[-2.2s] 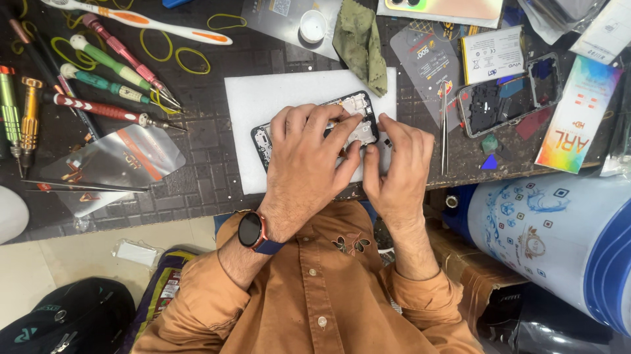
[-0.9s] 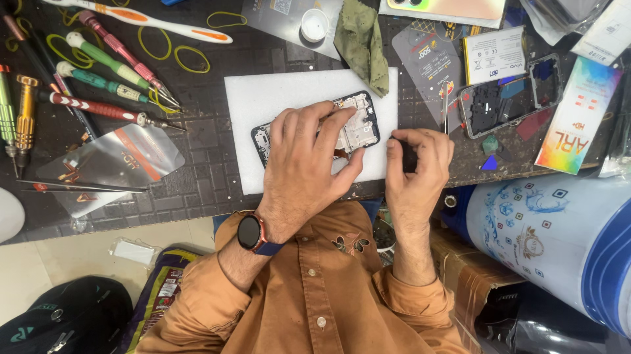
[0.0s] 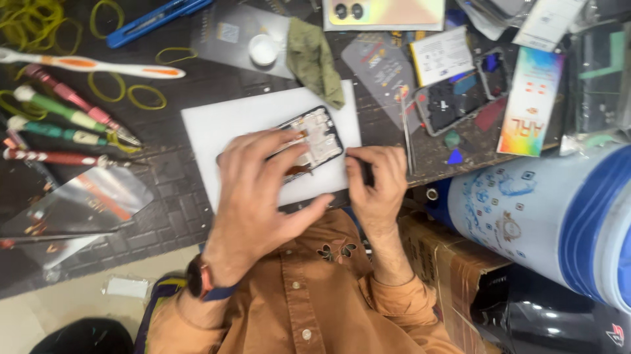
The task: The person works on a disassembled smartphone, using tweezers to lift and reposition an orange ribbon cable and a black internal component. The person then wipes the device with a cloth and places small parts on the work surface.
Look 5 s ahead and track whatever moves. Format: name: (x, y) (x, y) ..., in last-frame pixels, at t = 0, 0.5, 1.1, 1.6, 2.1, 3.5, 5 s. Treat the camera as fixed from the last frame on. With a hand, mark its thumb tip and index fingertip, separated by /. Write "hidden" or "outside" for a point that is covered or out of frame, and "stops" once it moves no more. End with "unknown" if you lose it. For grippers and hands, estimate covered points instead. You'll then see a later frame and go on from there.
white and yellow phone battery: (442, 56) (442, 56) (442, 56) (434, 55) (448, 46) (391, 3) (391, 9)
grey phone housing frame: (462, 91) (462, 91) (462, 91) (462, 91) (462, 91) (462, 91) (472, 82)
left hand: (324, 198)/(299, 149) (266, 198)/(227, 141) (264, 196)/(232, 144) (271, 191)/(237, 141) (275, 189)/(241, 139) (275, 188)/(239, 139) (271, 193)/(235, 141)
right hand: (350, 158)/(354, 151) (333, 162)/(338, 155) (376, 142)/(387, 125) (405, 74)/(458, 32) (429, 61)/(483, 14) (397, 24)/(409, 9) (457, 121)/(458, 120)

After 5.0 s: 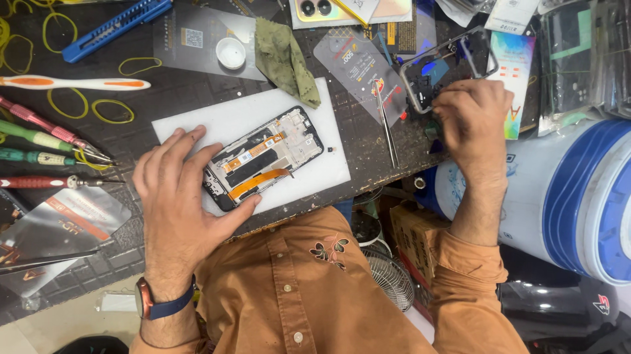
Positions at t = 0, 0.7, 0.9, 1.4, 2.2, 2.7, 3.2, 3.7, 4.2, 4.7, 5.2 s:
tiny black phone component: (330, 149) (330, 149) (332, 151) (304, 126) (294, 124) (292, 127) hidden hidden hidden (284, 124) (284, 124)
left hand: (257, 197)/(215, 148) (262, 197)/(220, 150) (265, 198)/(221, 149) (271, 194)/(229, 146) (276, 194)/(235, 143) (275, 194)/(234, 143) (276, 194)/(234, 142) (275, 193)/(233, 141) (274, 194)/(231, 144) (262, 198)/(217, 150) (254, 201)/(210, 151)
right hand: (438, 109)/(439, 108) (335, 159)/(337, 143) (337, 158)/(341, 146) (317, 134)/(323, 124) (323, 128)/(315, 118) (317, 136)/(314, 122) (321, 133)/(313, 115) (324, 126)/(309, 115) (324, 125)/(307, 115) (418, 105)/(423, 92) (405, 111)/(414, 101)

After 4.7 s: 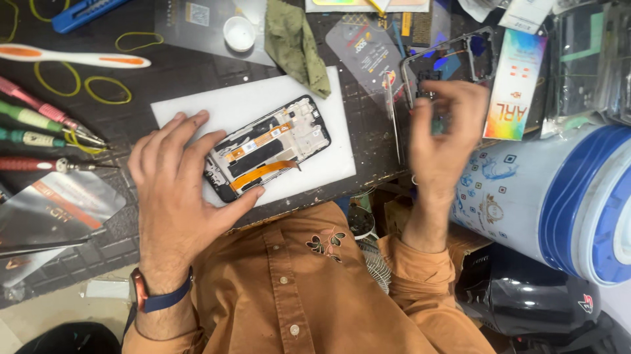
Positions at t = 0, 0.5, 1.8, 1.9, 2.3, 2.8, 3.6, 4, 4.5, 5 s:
left hand: (261, 189)/(216, 137) (252, 192)/(208, 139) (253, 190)/(211, 136) (256, 191)/(212, 136) (256, 191)/(212, 136) (256, 190)/(213, 136) (267, 186)/(223, 132) (269, 186)/(227, 131) (272, 187)/(230, 132) (274, 186)/(232, 131)
right hand: (424, 102)/(430, 88) (409, 106)/(419, 97) (470, 55)/(474, 35) (475, 61)/(471, 34) (477, 69)/(470, 42) (483, 71)/(473, 50) (474, 64)/(479, 60) (482, 70)/(483, 63) (439, 82)/(436, 77) (376, 109)/(370, 103)

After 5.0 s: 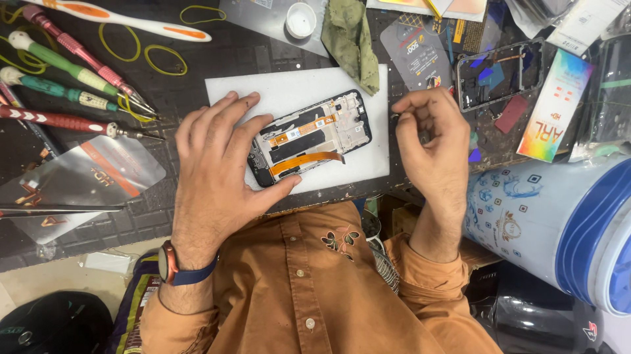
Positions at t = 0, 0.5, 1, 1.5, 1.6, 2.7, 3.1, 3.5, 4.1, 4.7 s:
small square camera module: (394, 116) (362, 110) (357, 102) (355, 103) (355, 103) (354, 103) (353, 103) (355, 103) (350, 102) (350, 102)
left hand: (297, 178)/(265, 119) (301, 178)/(269, 118) (302, 180)/(268, 119) (301, 180)/(268, 118) (302, 180)/(268, 118) (302, 180)/(268, 118) (302, 181)/(268, 119) (302, 180)/(268, 118) (295, 177)/(265, 118) (283, 180)/(252, 119)
right hand: (407, 114)/(402, 108) (369, 113)/(374, 102) (363, 109)/(367, 94) (359, 115)/(367, 95) (359, 117)/(367, 97) (360, 111)/(368, 105) (359, 113)/(367, 103) (365, 117)/(366, 101) (397, 133)/(399, 123) (354, 167)/(366, 155)

